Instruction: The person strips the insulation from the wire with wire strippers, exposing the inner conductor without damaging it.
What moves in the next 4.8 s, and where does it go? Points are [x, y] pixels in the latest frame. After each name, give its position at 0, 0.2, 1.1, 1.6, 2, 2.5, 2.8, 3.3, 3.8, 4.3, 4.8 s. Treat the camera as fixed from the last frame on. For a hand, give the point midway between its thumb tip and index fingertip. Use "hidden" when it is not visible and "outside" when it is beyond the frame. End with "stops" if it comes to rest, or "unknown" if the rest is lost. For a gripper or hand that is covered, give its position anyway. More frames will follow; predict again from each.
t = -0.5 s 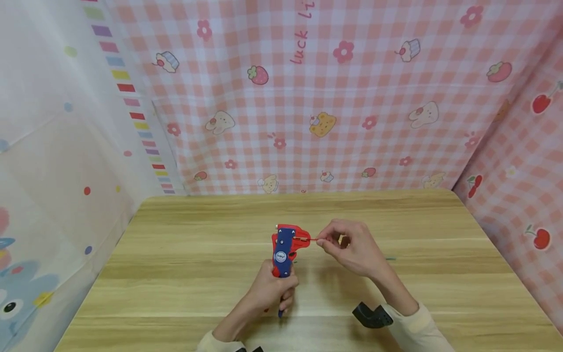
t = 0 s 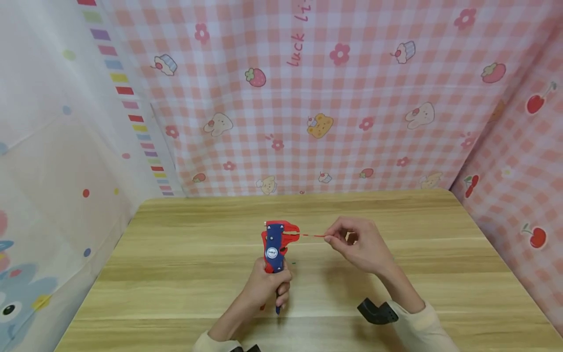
red and blue wire stripper: [272, 253] [271, 252] [275, 255] [275, 255] [277, 256] [276, 256] [274, 255] [277, 256] [278, 257] [279, 257] [259, 246]
red wire: [329, 236] [330, 235] [327, 238] [329, 241] [335, 242] [339, 242] [336, 240] [333, 240] [333, 241] [335, 240] [355, 231]
left hand: [290, 271] [289, 269] [289, 273] [289, 273] [290, 274] [291, 274] [289, 273] [290, 275] [291, 278] [291, 275] [276, 261]
right hand: [320, 237] [323, 235] [320, 238] [324, 241] [329, 243] [332, 241] [330, 241] [324, 240] [322, 242] [326, 240] [338, 229]

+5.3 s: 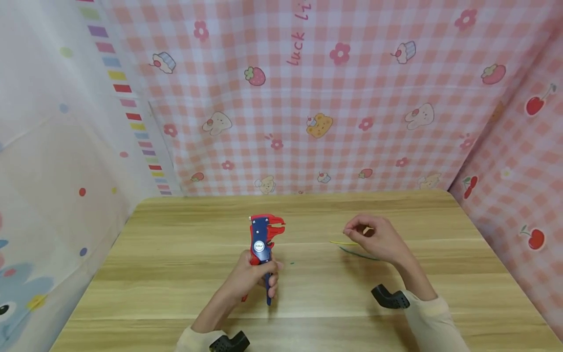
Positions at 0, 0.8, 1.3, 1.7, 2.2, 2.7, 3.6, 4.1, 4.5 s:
right hand: [340, 230] [349, 229] [353, 232] [352, 235] [354, 234] [354, 229] [340, 241] [342, 242] [341, 234]

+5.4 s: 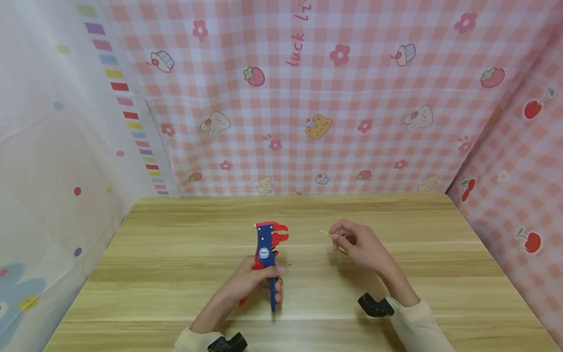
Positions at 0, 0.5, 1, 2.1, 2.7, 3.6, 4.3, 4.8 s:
red and blue wire stripper: [264, 253] [266, 255] [269, 257] [274, 261] [276, 262] stops
yellow wire: [337, 238] [329, 238] [329, 239] [320, 243] stops
left hand: [282, 265] [284, 267] [287, 270] [292, 275] [293, 277] [293, 281] stops
right hand: [327, 234] [322, 238] [321, 238] [314, 244] stops

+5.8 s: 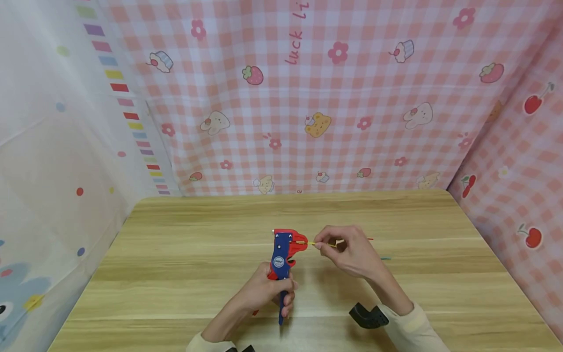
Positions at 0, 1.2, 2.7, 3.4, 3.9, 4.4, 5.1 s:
red and blue wire stripper: [279, 263] [273, 257] [259, 246] [249, 242] [245, 243] [243, 246] [238, 248]
yellow wire: [320, 244] [321, 244] [341, 232] [348, 233] [354, 235] [358, 240] [357, 245]
left hand: [294, 281] [286, 275] [279, 258] [265, 252] [259, 253] [251, 256] [243, 257]
right hand: [311, 244] [311, 243] [329, 230] [337, 229] [345, 231] [350, 237] [351, 244]

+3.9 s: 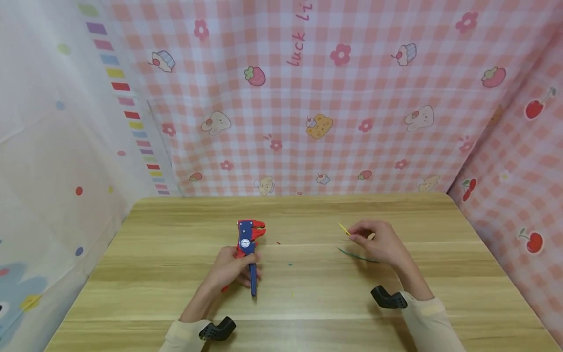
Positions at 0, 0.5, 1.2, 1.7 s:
left hand: [258, 254] [251, 258] [242, 258] [239, 256]
right hand: [345, 233] [350, 239] [351, 246] [353, 246]

